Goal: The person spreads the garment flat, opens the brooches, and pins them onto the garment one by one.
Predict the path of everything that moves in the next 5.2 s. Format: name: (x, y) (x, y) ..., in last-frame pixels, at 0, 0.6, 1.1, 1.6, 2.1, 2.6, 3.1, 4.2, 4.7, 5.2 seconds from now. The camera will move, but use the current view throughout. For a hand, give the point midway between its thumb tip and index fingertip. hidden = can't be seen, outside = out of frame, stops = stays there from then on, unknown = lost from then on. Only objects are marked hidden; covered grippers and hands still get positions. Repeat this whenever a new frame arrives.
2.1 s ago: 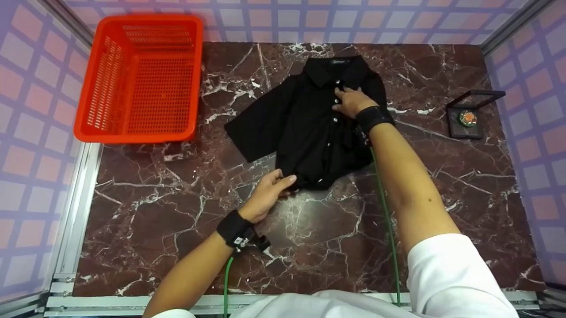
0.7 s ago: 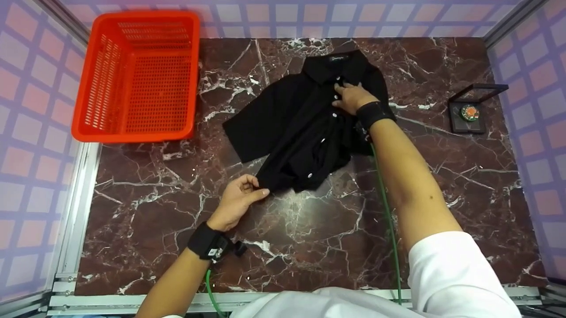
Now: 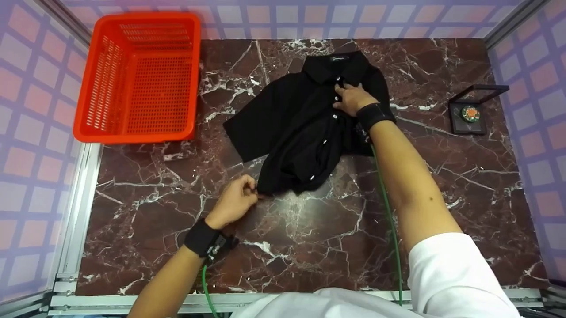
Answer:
left hand: (253, 188) (271, 115) (269, 110) (262, 105) (255, 104) (252, 97) unknown

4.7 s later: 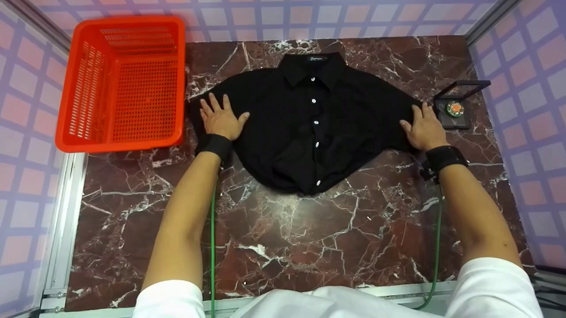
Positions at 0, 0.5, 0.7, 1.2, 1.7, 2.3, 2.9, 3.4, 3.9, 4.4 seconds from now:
black short-sleeved button-up shirt: (310, 125) (310, 125) (310, 125) (311, 127) (312, 128) (311, 128) (312, 130) (312, 132) (312, 137) (313, 139)
left hand: (233, 100) (233, 100) (233, 101) (276, 111) (322, 129) (319, 129) (317, 128) unknown
right hand: (404, 110) (406, 109) (406, 107) (357, 136) (323, 185) (320, 192) (328, 206) (340, 220) (358, 228) (361, 230)

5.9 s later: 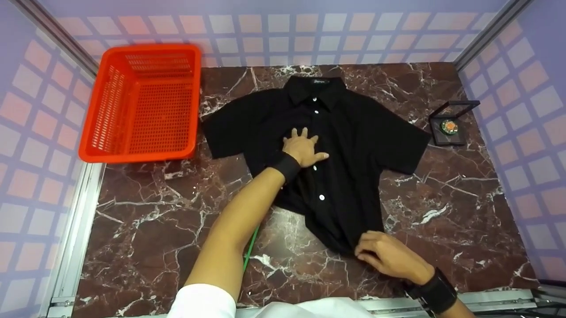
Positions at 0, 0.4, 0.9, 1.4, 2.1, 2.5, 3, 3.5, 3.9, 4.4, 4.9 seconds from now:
right hand: (353, 253) (358, 253) (349, 189) (322, 150) (314, 137) stops

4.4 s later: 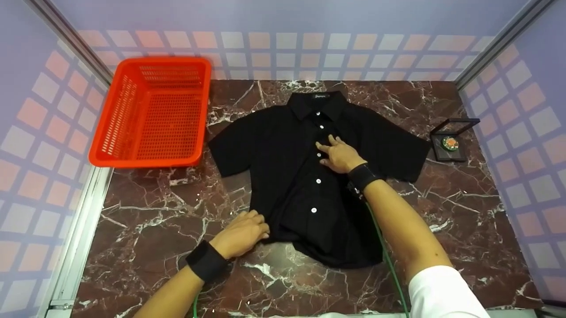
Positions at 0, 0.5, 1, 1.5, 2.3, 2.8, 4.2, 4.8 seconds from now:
left hand: (264, 233) (290, 239) (289, 233) (279, 250) (264, 239) (286, 258) (308, 279) (277, 259)

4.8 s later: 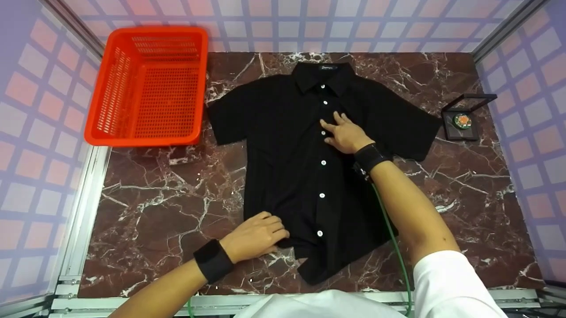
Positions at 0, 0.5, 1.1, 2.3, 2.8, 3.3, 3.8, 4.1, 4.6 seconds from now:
left hand: (279, 238) (280, 228) (283, 207) unknown

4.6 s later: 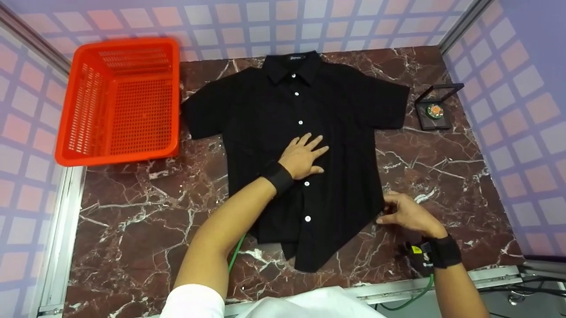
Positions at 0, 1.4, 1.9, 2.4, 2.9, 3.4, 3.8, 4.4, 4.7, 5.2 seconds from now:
right hand: (370, 212) (386, 223) (388, 226) (394, 226) (393, 225) (391, 223) (385, 189) (359, 163) (352, 148) (325, 127)

